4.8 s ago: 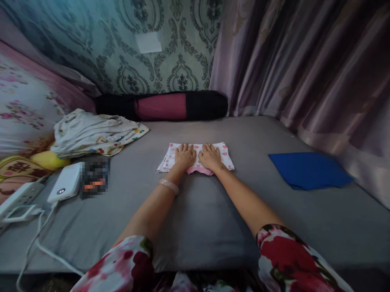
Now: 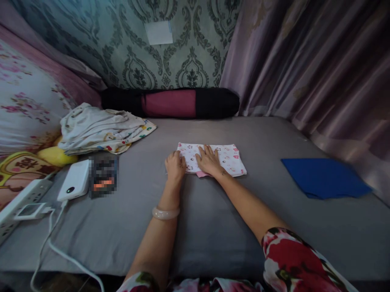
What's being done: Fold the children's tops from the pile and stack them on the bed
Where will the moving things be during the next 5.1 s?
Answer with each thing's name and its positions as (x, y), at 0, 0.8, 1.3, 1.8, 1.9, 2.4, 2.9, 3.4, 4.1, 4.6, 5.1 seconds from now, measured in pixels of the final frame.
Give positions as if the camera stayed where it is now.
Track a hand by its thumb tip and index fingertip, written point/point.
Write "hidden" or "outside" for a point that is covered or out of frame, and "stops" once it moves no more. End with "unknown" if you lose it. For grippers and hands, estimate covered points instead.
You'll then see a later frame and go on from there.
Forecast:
left hand: (182, 158)/(182, 152) (171, 154)/(173, 151) (165, 151)/(166, 150) (163, 150)/(164, 150) (163, 151)/(163, 150) (162, 148)/(162, 149) (158, 148)/(158, 146) (155, 148)/(154, 147) (184, 148)/(188, 150) stops
right hand: (197, 154)/(200, 147) (190, 153)/(193, 147) (182, 155)/(185, 147) (178, 152)/(181, 145) (175, 151)/(179, 144) (176, 153)/(178, 146) (174, 160)/(177, 152) (168, 163)/(172, 154) (199, 158)/(199, 149) (206, 153)/(208, 146) (211, 153)/(211, 147)

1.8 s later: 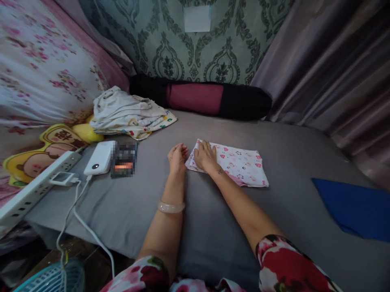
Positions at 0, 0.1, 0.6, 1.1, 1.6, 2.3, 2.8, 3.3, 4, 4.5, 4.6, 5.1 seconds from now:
left hand: (182, 145)/(182, 145) (182, 145)/(182, 145) (182, 142)/(181, 143) (177, 142)/(178, 140) (175, 141)/(175, 140) (204, 146)/(208, 149) (203, 144)/(207, 147) (202, 144)/(208, 148) (208, 148)/(209, 149) (203, 147)/(205, 148) stops
right hand: (196, 149)/(200, 142) (193, 148)/(198, 141) (194, 150)/(196, 142) (191, 156)/(194, 148) (185, 158)/(189, 150) (217, 159)/(218, 150) (226, 155)/(228, 148) (230, 156)/(231, 150) (245, 157)/(247, 152) (248, 158)/(250, 153) (246, 160)/(247, 152) (235, 165)/(236, 156)

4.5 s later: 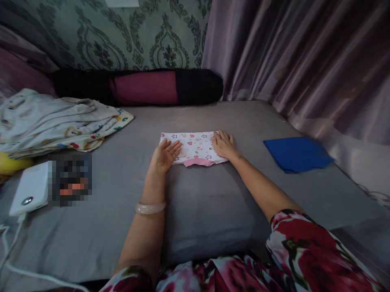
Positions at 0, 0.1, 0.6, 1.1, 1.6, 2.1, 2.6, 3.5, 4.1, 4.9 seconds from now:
white patterned top with pink collar: (194, 148) (194, 148) (194, 148) (194, 148) (194, 148) (194, 147) (194, 147) (192, 146) (232, 135) (289, 142)
left hand: (167, 139)/(170, 139) (167, 139)/(170, 138) (167, 141)/(170, 138) (167, 140)/(169, 140) (152, 142)/(153, 140) (160, 147)/(156, 149) (163, 147)/(161, 150) (166, 141)/(163, 141) (216, 128)/(213, 132) (275, 144)/(271, 147)
right hand: (213, 138)/(215, 133) (211, 140)/(212, 133) (202, 148)/(203, 139) (192, 153)/(191, 143) (223, 134)/(219, 138) (219, 141)/(221, 145) (220, 141)/(220, 142) (220, 141)/(221, 141) (264, 128)/(269, 127) (327, 129)/(331, 132)

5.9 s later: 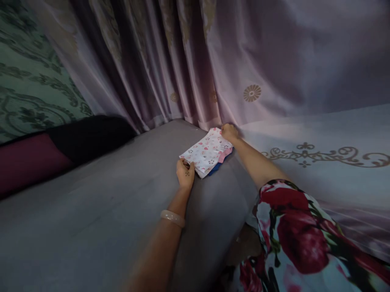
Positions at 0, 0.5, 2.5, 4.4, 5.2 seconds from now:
white patterned top with pink collar: (207, 152) (121, 231) stops
left hand: (192, 163)/(186, 159) (203, 165)/(194, 159) outside outside outside
right hand: (223, 131)/(222, 130) (218, 140)/(221, 138) (154, 190)/(151, 180) (110, 219)/(110, 207) (89, 224)/(88, 216)

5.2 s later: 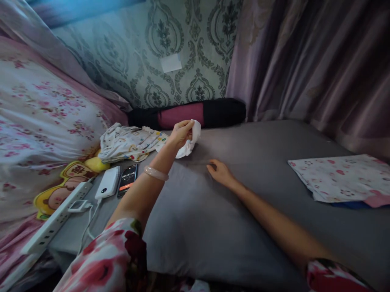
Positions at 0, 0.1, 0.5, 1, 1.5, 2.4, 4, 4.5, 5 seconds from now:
plain white long-sleeved top: (186, 143) (193, 145) (201, 156) (211, 167) (217, 168) (219, 164) (212, 121) (214, 140) (219, 134)
left hand: (196, 118)/(195, 124) (203, 119)/(202, 124) (206, 125)/(206, 130) (204, 152)/(207, 146) (211, 144)/(215, 143) (196, 140)/(194, 142) (184, 91)/(181, 91) (187, 96)/(186, 100) (194, 108)/(190, 112)
right hand: (208, 166)/(207, 161) (201, 161)/(202, 156) (210, 154)/(208, 152) (232, 162)/(229, 160) (241, 163)/(237, 162) (241, 141)/(243, 144) (247, 77)/(249, 82) (242, 97)/(246, 104) (250, 100)/(251, 106)

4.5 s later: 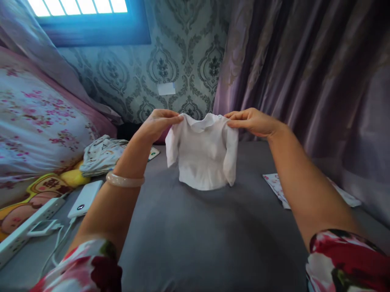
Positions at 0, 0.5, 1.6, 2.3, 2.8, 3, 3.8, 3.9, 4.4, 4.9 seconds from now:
plain white long-sleeved top: (202, 152) (206, 148) (205, 142) (205, 143) (204, 182) (204, 189) (202, 186) (201, 185) stops
left hand: (182, 117)/(180, 119) (187, 126)/(183, 129) (183, 112)/(179, 115) unknown
right hand: (223, 121)/(226, 126) (228, 124)/(230, 128) (231, 108)/(231, 112) (240, 109)/(239, 114) (224, 139)/(224, 141) (221, 157)/(220, 157) (216, 155)/(215, 156) (215, 154)/(215, 155) (213, 152)/(212, 153) (208, 152)/(209, 152)

